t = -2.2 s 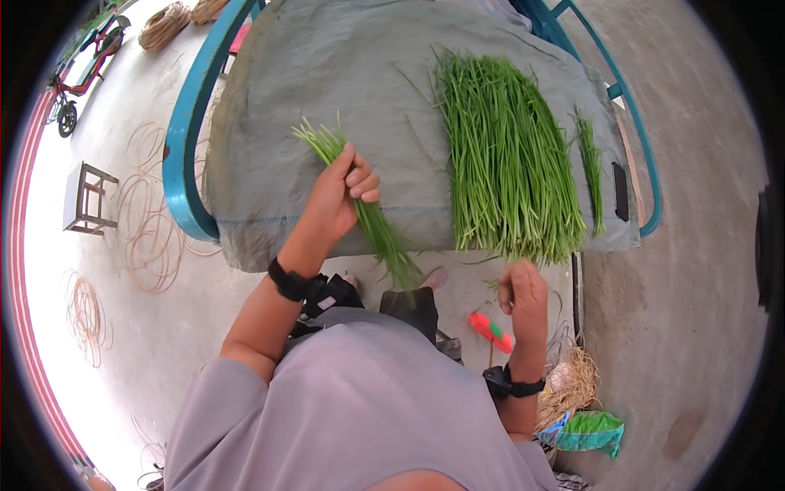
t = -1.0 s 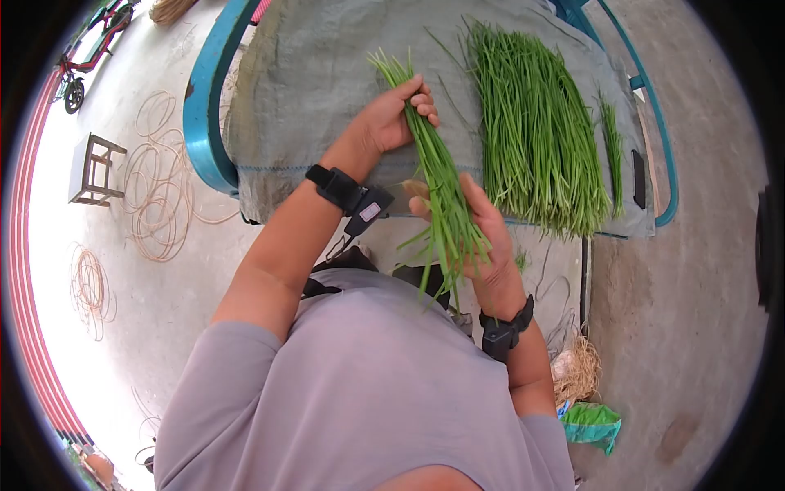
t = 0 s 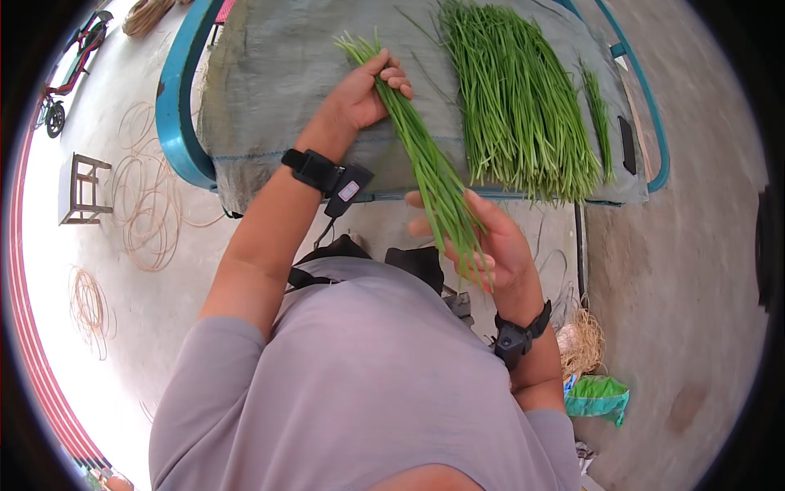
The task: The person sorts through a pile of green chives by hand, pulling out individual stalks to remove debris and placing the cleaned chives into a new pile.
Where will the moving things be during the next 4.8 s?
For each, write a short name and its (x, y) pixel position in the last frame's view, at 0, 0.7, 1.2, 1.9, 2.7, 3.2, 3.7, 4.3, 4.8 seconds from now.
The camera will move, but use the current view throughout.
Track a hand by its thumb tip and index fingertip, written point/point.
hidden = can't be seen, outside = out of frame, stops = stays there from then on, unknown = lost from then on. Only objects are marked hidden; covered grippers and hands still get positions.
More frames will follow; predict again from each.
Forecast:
bunch of green chives: (422, 153) (411, 129) (408, 130) (438, 101) (432, 90) (461, 107) (448, 124) (429, 125) (420, 124)
left hand: (385, 50)/(391, 63) (380, 39)/(385, 52) (383, 40)/(389, 52) outside/(390, 10) outside/(375, 2) (418, 1)/(423, 9) (405, 13)/(412, 21) (387, 22)/(393, 29) (386, 20)/(390, 27)
right hand: (470, 189)/(418, 197) (479, 245)/(444, 242) (462, 237)/(437, 244) (510, 241)/(486, 245) (501, 272)/(496, 274) (544, 146)/(452, 146) (539, 160)/(448, 160) (525, 177)/(441, 180) (532, 185)/(446, 191)

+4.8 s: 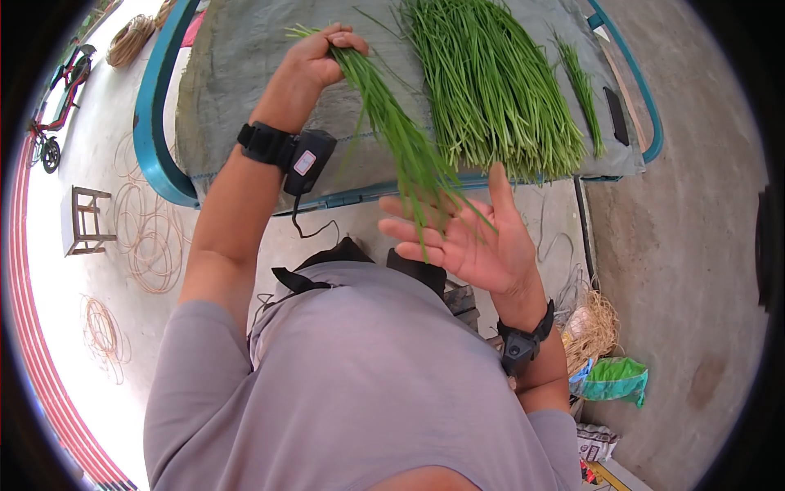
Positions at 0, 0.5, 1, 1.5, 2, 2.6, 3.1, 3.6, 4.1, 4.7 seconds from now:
bunch of green chives: (388, 118) (375, 124) (369, 123) (345, 117) (333, 114) (338, 103) (358, 102) (359, 103) (344, 98) (330, 99)
left hand: (340, 22)/(343, 27) (340, 14)/(340, 23) (336, 19)/(337, 27) (316, 1)/(314, 16) outside/(296, 14) (301, 9)/(299, 20) (328, 19)/(327, 30) (332, 20)/(332, 29) (303, 5)/(299, 18) outside/(274, 10)
right hand: (500, 162)/(405, 180) (486, 168)/(397, 190) (489, 178)/(406, 199) (485, 181)/(404, 202) (446, 228)/(414, 228) (490, 208)/(480, 198) (409, 172)/(417, 157) (404, 162)/(413, 152) (444, 229)/(462, 218) (487, 231)/(504, 208)

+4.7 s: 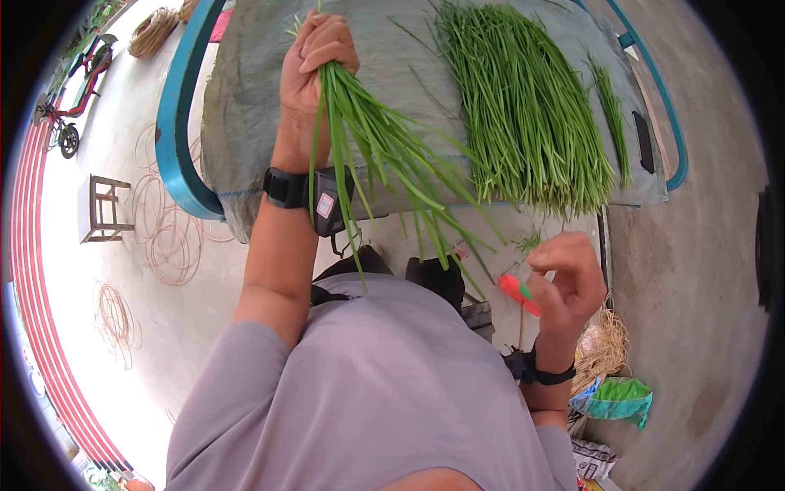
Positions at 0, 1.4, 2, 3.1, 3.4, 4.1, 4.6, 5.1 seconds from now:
bunch of green chives: (368, 126) (366, 139) (368, 150) (386, 139) (387, 141) (377, 143) (396, 151) (404, 148)
left hand: (315, 8)/(308, 24) outside/(302, 24) (323, 0)/(315, 24) (319, 6)/(310, 27) (325, 11)/(314, 29) (331, 18)/(320, 34) (330, 20)/(323, 34) (340, 24)/(335, 36)
right hand: (519, 283)/(538, 263) (529, 266)/(539, 261) (476, 290)/(491, 272) (490, 272)/(500, 272) (502, 281)/(517, 278) (479, 298)/(499, 280) (491, 284)/(509, 282) (489, 293)/(511, 291)

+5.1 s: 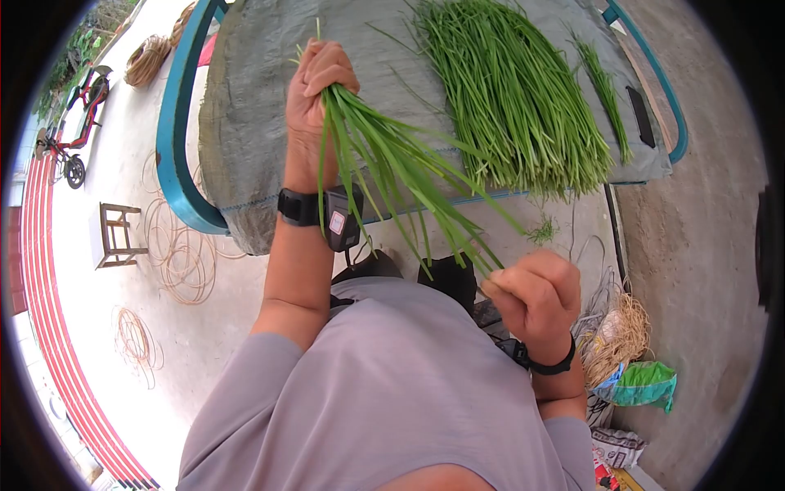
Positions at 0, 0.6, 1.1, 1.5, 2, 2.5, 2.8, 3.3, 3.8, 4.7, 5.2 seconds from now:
bunch of green chives: (378, 145) (376, 146) (378, 147) (385, 143) (471, 191) (533, 180) (539, 163) (519, 153) (520, 149) (599, 91) (599, 94)
left hand: (312, 37)/(307, 50) (312, 38)/(307, 50) (316, 39)/(312, 52) (320, 33)/(314, 49) (525, 122)/(516, 144) (437, 97)/(536, 174) (431, 102)/(526, 163) (442, 107)/(518, 148) (481, 155)/(507, 172) (417, 73)/(453, 71) (418, 88)/(445, 87)
right hand: (479, 279)/(498, 274) (476, 278)/(491, 268) (464, 260)/(473, 251) (491, 321)/(494, 289) (521, 72)/(481, 89) (605, 68)/(596, 63) (610, 65)/(602, 61) (598, 67)/(591, 68) (610, 90)/(594, 91) (626, 130)/(618, 121) (630, 133)/(612, 124)

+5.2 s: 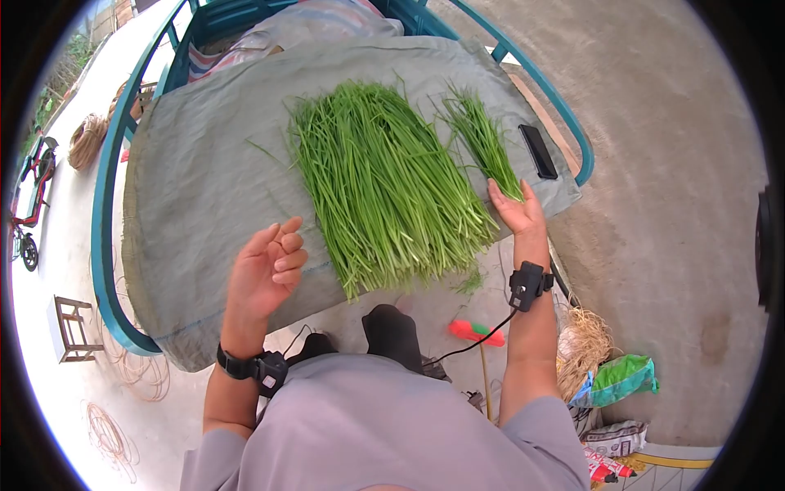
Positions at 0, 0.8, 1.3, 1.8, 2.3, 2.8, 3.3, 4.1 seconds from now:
handful of long green chives: hidden hidden hidden (454, 173) (479, 178) (464, 174) (479, 173) (487, 82)
left hand: (272, 227)/(295, 220) (274, 240)/(293, 233) (279, 247)/(302, 241) (489, 234)/(492, 230) (476, 220)/(481, 201) (466, 222)/(470, 217) (469, 225)/(472, 217) (479, 219)/(493, 195)
right hand: (520, 181)/(500, 178) (477, 199)/(478, 215) (478, 201)/(480, 202) (477, 205)/(481, 190) (496, 198)/(499, 205) (482, 222)/(487, 214) (491, 209)/(488, 209) (505, 190)/(486, 183)

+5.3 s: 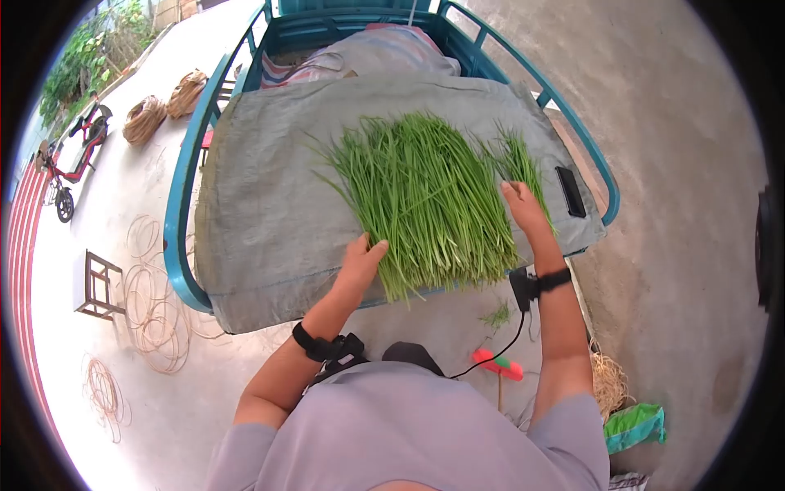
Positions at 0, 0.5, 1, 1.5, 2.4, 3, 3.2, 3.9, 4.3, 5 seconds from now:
single chive stalk: hidden hidden (388, 237) (367, 240) (345, 222) (319, 231) (339, 238) (336, 254) (330, 254) (329, 257)
left hand: (385, 243)/(384, 234) (385, 248)/(374, 222) (351, 271)/(349, 253) (363, 284)/(358, 260) (377, 260)/(382, 236) (247, 174)/(264, 165) (271, 170)/(283, 163) (292, 179)/(303, 175) stops
right hand: (505, 183)/(508, 185) (470, 177)/(473, 173) (397, 283)/(408, 278) (404, 274)/(409, 272) (376, 286)/(370, 259) (369, 279)/(364, 277) (390, 295)/(382, 303) (396, 317)/(377, 324) (380, 341)/(379, 335) (358, 337)/(362, 340)

